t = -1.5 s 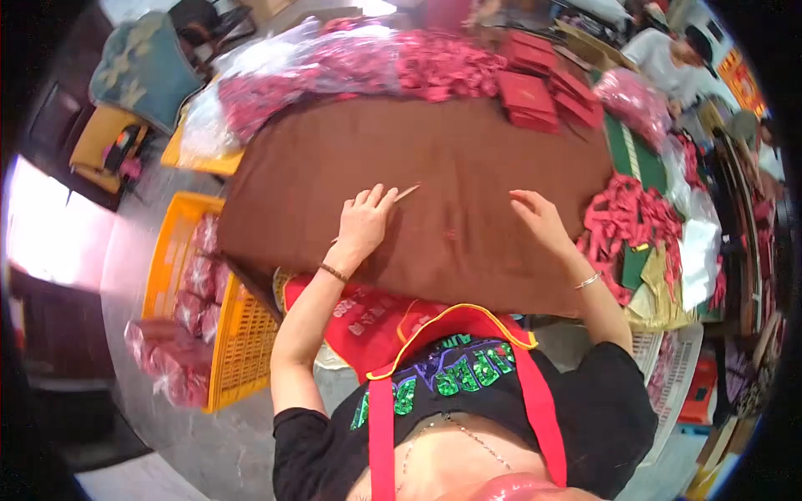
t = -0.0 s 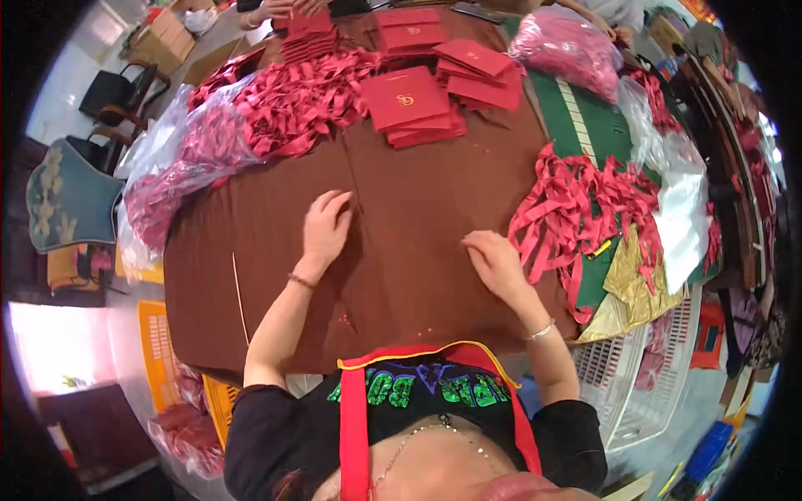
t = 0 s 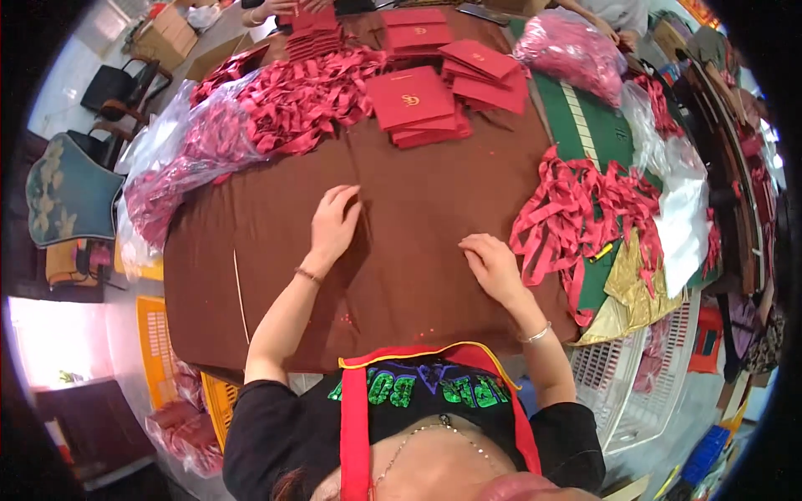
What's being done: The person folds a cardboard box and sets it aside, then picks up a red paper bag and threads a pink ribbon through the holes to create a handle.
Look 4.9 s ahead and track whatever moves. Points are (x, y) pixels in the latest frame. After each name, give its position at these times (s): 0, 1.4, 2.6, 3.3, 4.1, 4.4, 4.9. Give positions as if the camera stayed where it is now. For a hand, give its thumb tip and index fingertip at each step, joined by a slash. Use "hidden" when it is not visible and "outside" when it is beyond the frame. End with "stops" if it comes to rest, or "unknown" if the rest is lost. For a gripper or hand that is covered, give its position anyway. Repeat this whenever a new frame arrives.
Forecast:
neat stack of red paper bags: (414, 104) (413, 132) (447, 154) (411, 129) (428, 132) stops
left hand: (353, 202)/(352, 185) (400, 156)/(377, 121) (419, 162)/(417, 151) (391, 136)/(375, 126) (449, 56)/(430, 55) (452, 65)/(440, 66) (477, 76)/(465, 71)
right hand: (473, 248)/(469, 241) (435, 146)/(454, 112) (461, 159)/(461, 151) (507, 84)/(506, 81) (492, 91)/(496, 73) (528, 68)/(512, 70) (509, 76)/(500, 80)

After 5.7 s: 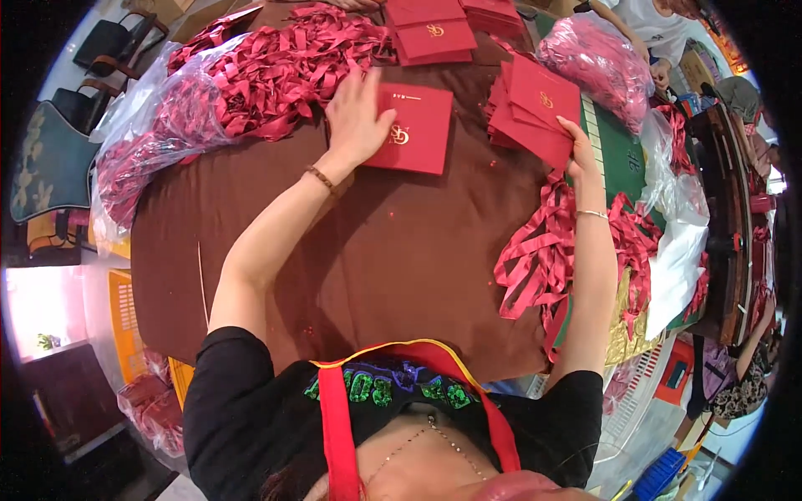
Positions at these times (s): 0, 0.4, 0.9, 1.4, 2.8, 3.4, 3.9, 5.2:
neat stack of red paper bags: (407, 128) (401, 122) (412, 122) (385, 135) stops
loose stack of red paper bags: (536, 110) (497, 126) (506, 131) (483, 136) stops
clear plastic bag of ribbons: (163, 132) (163, 132) (163, 132) (163, 132) (195, 120) (184, 150) (175, 126) (177, 134)
left hand: (395, 111)/(377, 72) (390, 120)/(356, 94) (394, 107)/(397, 104) (374, 117)/(358, 82) (133, 176)/(130, 170) (116, 202)/(128, 192) (105, 131)/(110, 122) (145, 155)/(127, 144)
right hand: (561, 118)/(555, 113) (529, 134)/(526, 123) (530, 129)/(525, 122) (574, 133)/(577, 126) (424, 243)/(420, 237) (409, 244)/(407, 237) (395, 248)/(393, 241) (223, 174)/(208, 157)

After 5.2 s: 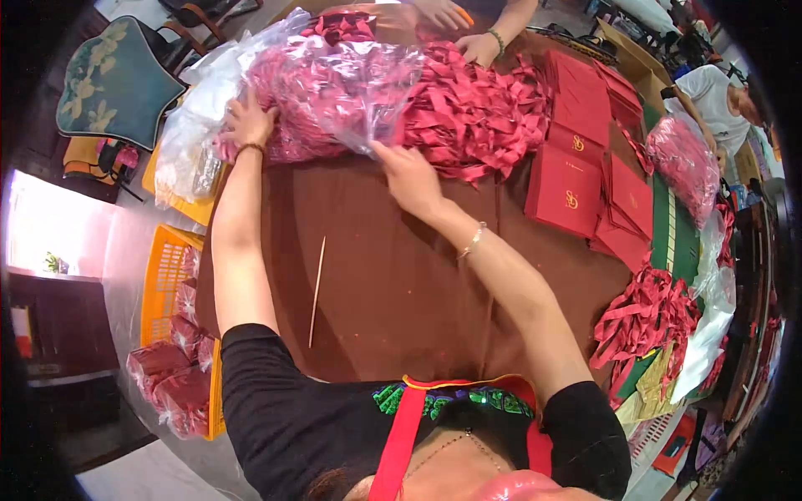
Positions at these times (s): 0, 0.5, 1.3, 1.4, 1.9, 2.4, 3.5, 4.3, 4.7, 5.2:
thin wooden stick: (317, 291) (317, 291) (317, 291) (317, 291) (317, 291) (317, 291) (317, 291) (354, 284) (354, 251) (354, 251)
red paper bag with gold logo: hidden hidden (563, 186) (557, 181) (525, 240) (510, 244) (524, 323) (523, 323) (511, 332) (511, 335)
large heap of pink ribbons: (474, 113) (458, 123) (495, 157) stops
left hand: (266, 108)/(245, 87) (385, 142)/(411, 117) (562, 243)/(582, 231) (551, 220)/(568, 200) (538, 228)/(544, 213) (493, 237)/(488, 196) (488, 314)/(491, 301) (346, 259)/(362, 235) (430, 233)/(437, 220) (600, 320)/(626, 292)
right hand: (386, 165)/(373, 140) (475, 294)/(474, 277) (552, 359)/(555, 350) (549, 360)/(551, 351) (539, 330)/(547, 312) (540, 322)/(543, 303) (568, 322)/(576, 305) (545, 314)/(561, 298) (530, 322)/(551, 305) (624, 313)/(642, 311)

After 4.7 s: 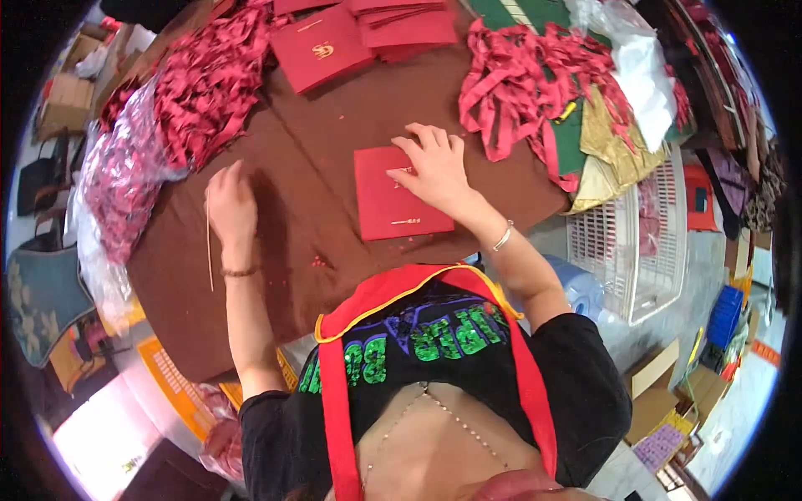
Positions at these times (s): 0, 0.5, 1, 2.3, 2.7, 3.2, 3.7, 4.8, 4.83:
red paper bag with gold logo: (402, 192) (404, 194) (404, 194) (403, 198) (400, 206) (403, 205) (405, 206) (414, 209) (414, 210)
small pile of pink ribbons: (529, 85) (535, 68) (498, 68) (477, 83) stops
large heap of pink ribbons: (211, 88) (211, 88) (211, 88) (221, 116) (221, 127) (242, 111) (237, 95) stops
left hand: (245, 178)/(244, 164) (485, 115)/(490, 72) (372, 104)/(374, 84) (240, 176)/(245, 157) (299, 163)/(289, 122) (243, 142)/(239, 126) (216, 174)/(214, 166) (327, 211)/(326, 193) (329, 211)/(329, 196)
right hand: (397, 170)/(402, 140) (512, 93)/(533, 78) (472, 75)/(485, 53) (370, 172)/(367, 156) (368, 177)/(364, 163) (378, 187)/(374, 160) (387, 185)/(387, 158) (394, 165)/(397, 166) (395, 165)/(398, 166)

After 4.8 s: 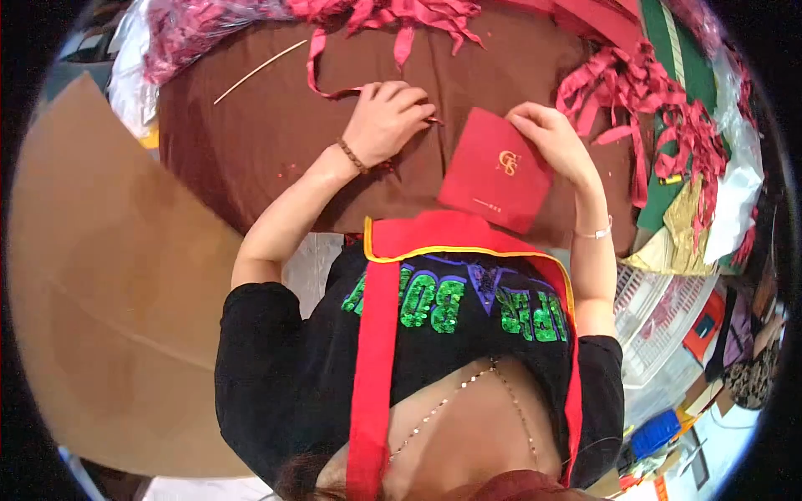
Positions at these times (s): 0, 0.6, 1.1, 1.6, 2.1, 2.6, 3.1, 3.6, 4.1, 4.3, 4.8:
single pink ribbon: (330, 94) (356, 96) (336, 104) stops
brown cardboard box: (115, 294) (115, 294) (115, 294) (260, 370) (260, 383) (281, 413) (301, 396) (306, 392) (297, 388) (289, 382) (314, 404)
left hand: (421, 123)/(431, 108) (448, 117)/(443, 113) (346, 121)/(322, 96) (228, 382)/(209, 415) (244, 393)/(246, 449) (273, 486)/(272, 496) (279, 353)/(277, 358) (282, 327)/(268, 337) (320, 411)/(313, 407) (359, 395)/(353, 395) (382, 377)/(354, 373)
right hand: (515, 120)/(513, 122) (497, 134)/(496, 128) (502, 116)/(502, 102) (376, 177)/(358, 169) (365, 208)/(350, 197) (349, 228)/(341, 218) (354, 223)/(348, 215) (337, 240)/(331, 233) (290, 356)/(290, 315) (261, 355)/(237, 317) (273, 354)/(274, 350)

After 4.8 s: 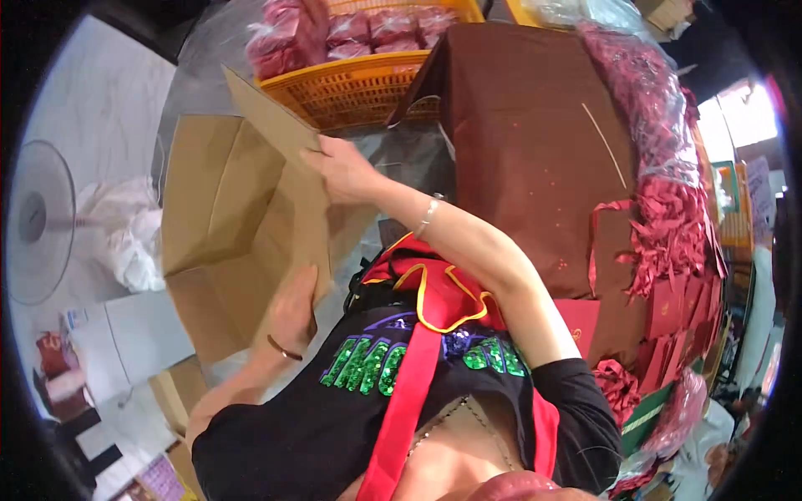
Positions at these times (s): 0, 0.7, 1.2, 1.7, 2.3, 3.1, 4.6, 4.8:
red paper bag with gold logo: (573, 329) (573, 329) (573, 329) (573, 329) (561, 324) (547, 312) stops
single pink ribbon: (594, 215) (594, 215) (594, 215) (594, 215) (573, 200) (567, 199) (567, 213) (567, 212)
brown cardboard box: (251, 225) (306, 175) (327, 143) (406, 104) stops
left hand: (311, 300)/(314, 268) (379, 214)/(404, 197) (413, 205)/(423, 198) (473, 234)/(492, 223) (571, 275)/(578, 273) (573, 260)/(575, 258) (569, 285)/(573, 281) (571, 282)/(574, 279)
right hand: (300, 154)/(298, 152) (427, 163)/(428, 153) (421, 176)/(444, 156) (577, 234)/(582, 221) (591, 330)/(598, 323) (576, 302)/(571, 301) (576, 301)/(567, 288) (576, 302)/(567, 288)

